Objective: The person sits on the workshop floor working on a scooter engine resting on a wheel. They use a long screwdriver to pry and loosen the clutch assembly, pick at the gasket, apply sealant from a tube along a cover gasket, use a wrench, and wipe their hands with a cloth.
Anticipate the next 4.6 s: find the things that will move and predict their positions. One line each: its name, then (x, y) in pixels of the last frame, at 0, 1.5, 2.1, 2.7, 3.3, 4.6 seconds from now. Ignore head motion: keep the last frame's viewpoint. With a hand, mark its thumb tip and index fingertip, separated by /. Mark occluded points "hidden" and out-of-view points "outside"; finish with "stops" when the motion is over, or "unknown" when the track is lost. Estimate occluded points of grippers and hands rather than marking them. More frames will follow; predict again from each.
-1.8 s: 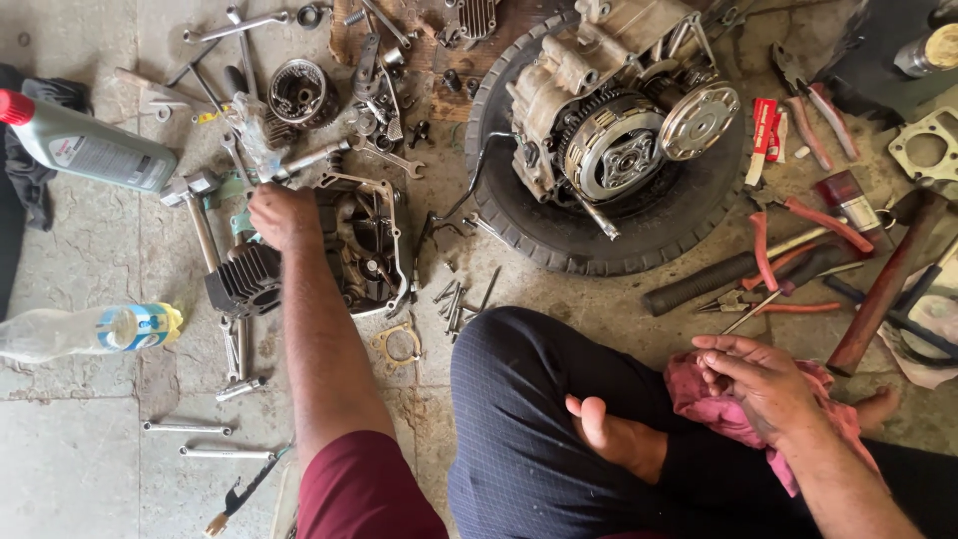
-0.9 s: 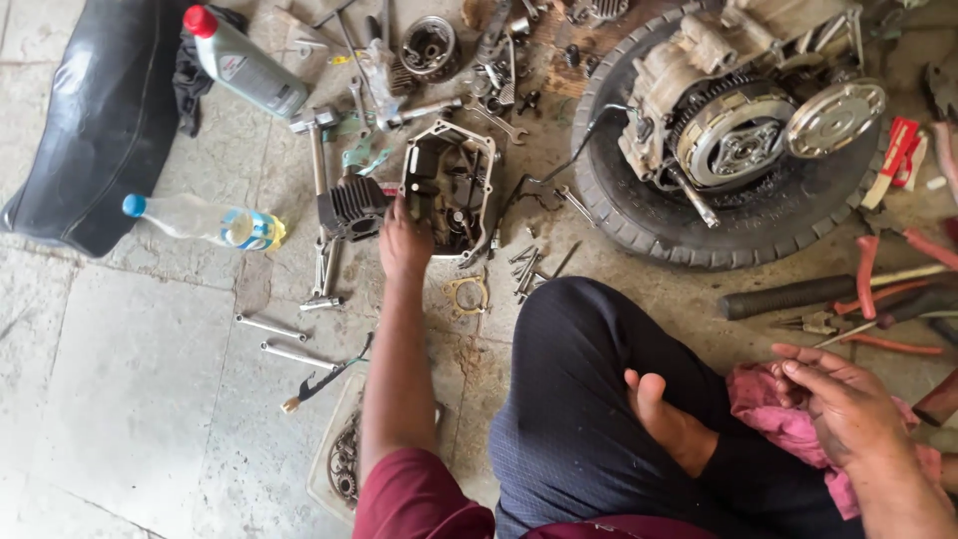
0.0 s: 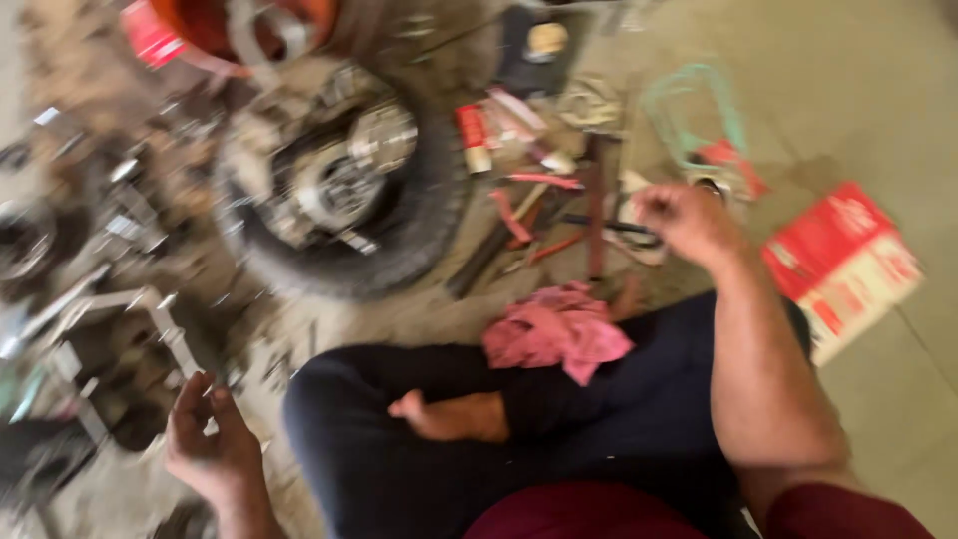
white cover gasket: hidden (748, 93) (530, 236) (407, 250) (394, 276) (383, 300)
red and white sealant tube: (491, 126) (491, 126) (491, 126) (491, 126) (491, 126) (545, 166)
left hand: (222, 393)/(201, 380) (448, 298)/(441, 287) (465, 318)/(444, 272) (369, 296)/(367, 294) (344, 303)/(335, 302) (347, 324)/(288, 312)
right hand: (637, 215)/(636, 206) (703, 132)/(701, 125) (626, 202)/(615, 199) (581, 226)/(580, 227) (602, 175)/(601, 171) (565, 174)/(555, 164)

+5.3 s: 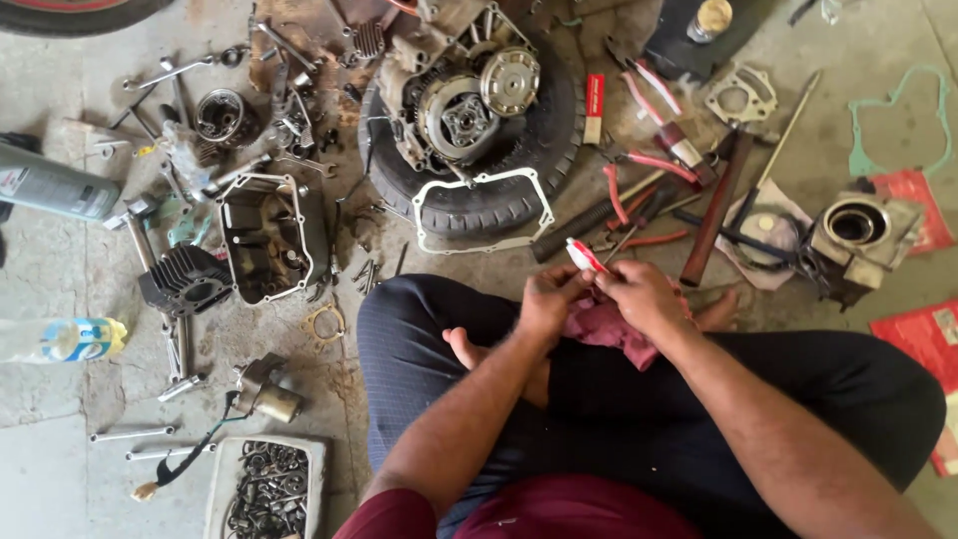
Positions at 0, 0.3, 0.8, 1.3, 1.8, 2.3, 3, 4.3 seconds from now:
white cover gasket: (482, 211) (482, 211) (482, 211) (491, 217) (518, 224) (612, 227) (589, 229) (590, 227)
red and white sealant tube: (585, 259) (581, 257) (586, 254) (600, 254) (600, 246) (604, 242) (616, 228) (615, 222)
left hand: (591, 272)/(597, 272) (586, 267)/(590, 270) (595, 269)/(587, 260) (437, 212)/(419, 189) (480, 233)/(473, 231) (551, 243)/(548, 237) (546, 248)/(545, 239) (524, 234)/(523, 234)
right hand: (598, 276)/(601, 279) (588, 274)/(588, 277) (591, 276)/(590, 269) (613, 276)/(600, 264) (625, 257)/(611, 257) (614, 266)/(608, 267) (618, 254)/(621, 259) (620, 247)/(610, 247)

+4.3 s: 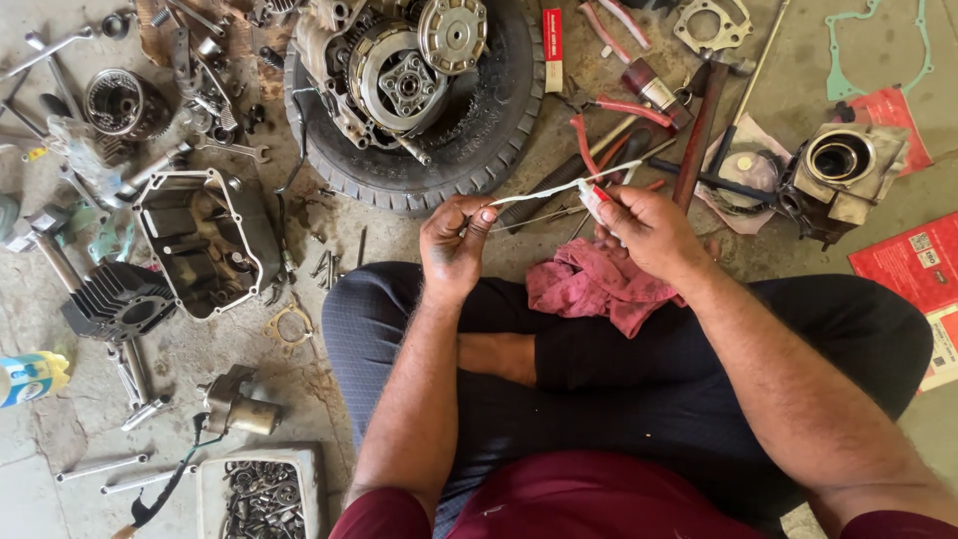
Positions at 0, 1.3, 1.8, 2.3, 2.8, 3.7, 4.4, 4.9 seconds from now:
white cover gasket: (566, 195) (549, 195) (546, 198) (542, 199) (546, 195) (546, 193) (538, 190) (532, 182)
red and white sealant tube: (597, 201) (629, 172) (639, 165) (636, 170) (636, 168) (638, 166) (641, 168) (642, 160)
left hand: (493, 212)/(492, 212) (485, 218)/(486, 214) (473, 220)/(475, 215) (463, 212)/(466, 211) (468, 215)/(471, 212) (466, 220)/(469, 215) (453, 221)/(457, 217) (440, 214)/(444, 211)
right hand: (600, 208)/(589, 208) (638, 176)/(633, 189) (645, 167)/(641, 182) (647, 166)/(635, 183) (640, 173)/(630, 184) (644, 168)/(638, 181) (648, 166)/(643, 178) (647, 159)/(639, 173)

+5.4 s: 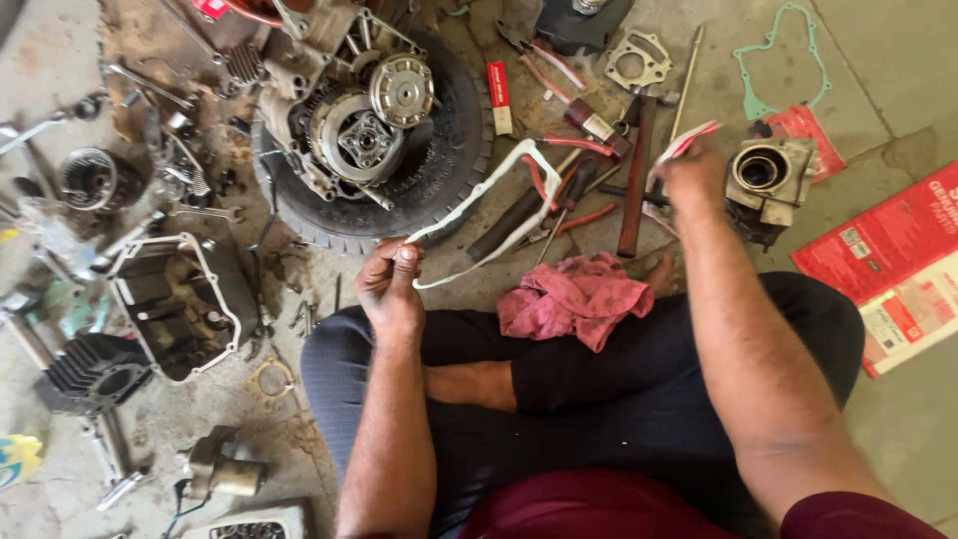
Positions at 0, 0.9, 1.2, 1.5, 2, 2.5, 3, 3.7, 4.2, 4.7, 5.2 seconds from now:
white cover gasket: (486, 219) (528, 245) (518, 258) (536, 244) (519, 264) (519, 253) (507, 256) (490, 233) (494, 240) (501, 225) (522, 240)
red and white sealant tube: (687, 142) (692, 115) stops
left hand: (409, 249)/(413, 246) (507, 258)/(503, 250) (507, 267)/(501, 261) (500, 263)/(493, 260) (510, 271)/(507, 262) (490, 271)/(485, 263) (451, 269)/(448, 269) (415, 262)/(410, 259) (412, 262)/(409, 260) (526, 236)/(539, 195) (538, 225)/(553, 193)
right hand: (663, 164)/(661, 150) (532, 266)/(539, 230) (532, 265)/(544, 246) (559, 214)/(564, 212) (542, 261)/(530, 253) (551, 251)/(545, 243) (563, 233)/(562, 228) (584, 203)/(573, 182) (563, 222)/(563, 212) (557, 227)/(567, 217) (566, 230)/(575, 216)

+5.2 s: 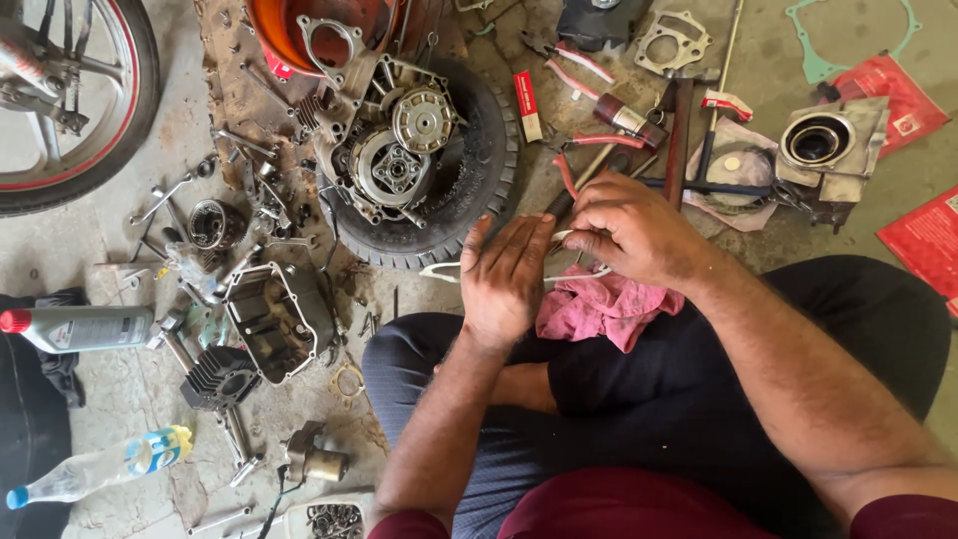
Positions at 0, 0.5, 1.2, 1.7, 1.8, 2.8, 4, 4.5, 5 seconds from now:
white cover gasket: (524, 262) (520, 256) (530, 261) (525, 255) (526, 256) (535, 251) (540, 270) (529, 250) (548, 260)
left hand: (539, 246)/(547, 216) (523, 237)/(530, 204) (518, 251)/(529, 219) (501, 247)/(518, 212) (503, 247)/(520, 212) (513, 244)/(528, 209) (542, 263)/(553, 231) (522, 247)/(532, 216) (542, 258)/(555, 224)
right hand: (567, 248)/(577, 233) (574, 245)/(575, 230) (582, 243)/(584, 231) (590, 238)/(595, 226) (593, 238)/(599, 225) (587, 244)/(590, 234) (579, 250)/(581, 237) (598, 221)/(599, 215) (574, 251)/(573, 232)

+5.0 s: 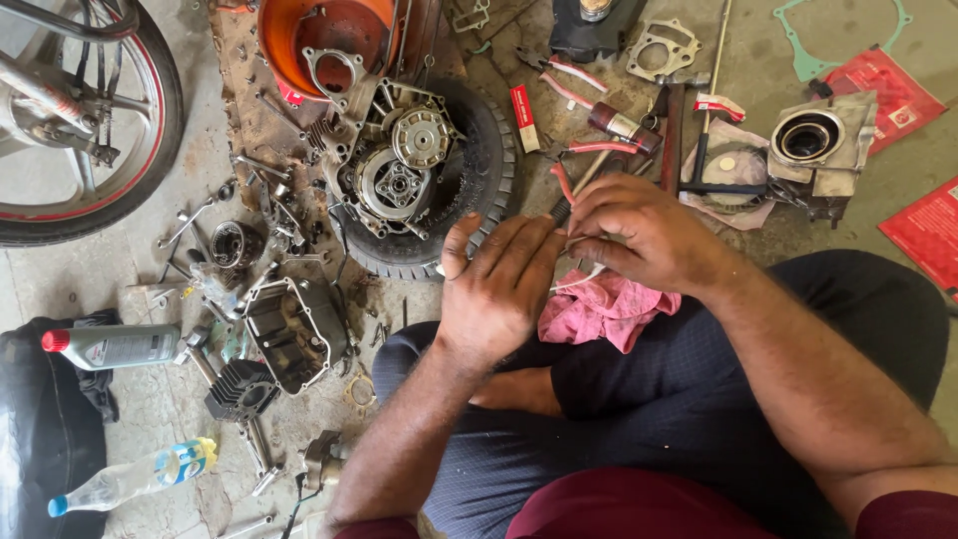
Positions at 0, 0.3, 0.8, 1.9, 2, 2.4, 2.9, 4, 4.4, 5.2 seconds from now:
white cover gasket: (551, 266) (551, 264) (556, 274) (548, 265) (544, 269) (525, 252) (552, 275) (564, 274) (545, 264) (554, 276)
left hand: (544, 264)/(555, 231) (537, 255)/(543, 232) (540, 257)/(555, 216) (529, 254)/(544, 215) (517, 250)/(535, 213) (486, 245)/(511, 210) (524, 254)/(546, 220) (563, 262)/(562, 211) (534, 248)/(540, 218) (536, 265)/(551, 230)
right hand: (576, 257)/(575, 238) (581, 250)/(587, 233) (581, 247)/(585, 233) (579, 248)/(576, 231) (581, 248)/(577, 233) (615, 220)/(616, 210) (577, 260)/(580, 236) (587, 246)/(591, 239) (606, 222)/(608, 224) (582, 262)/(585, 248)

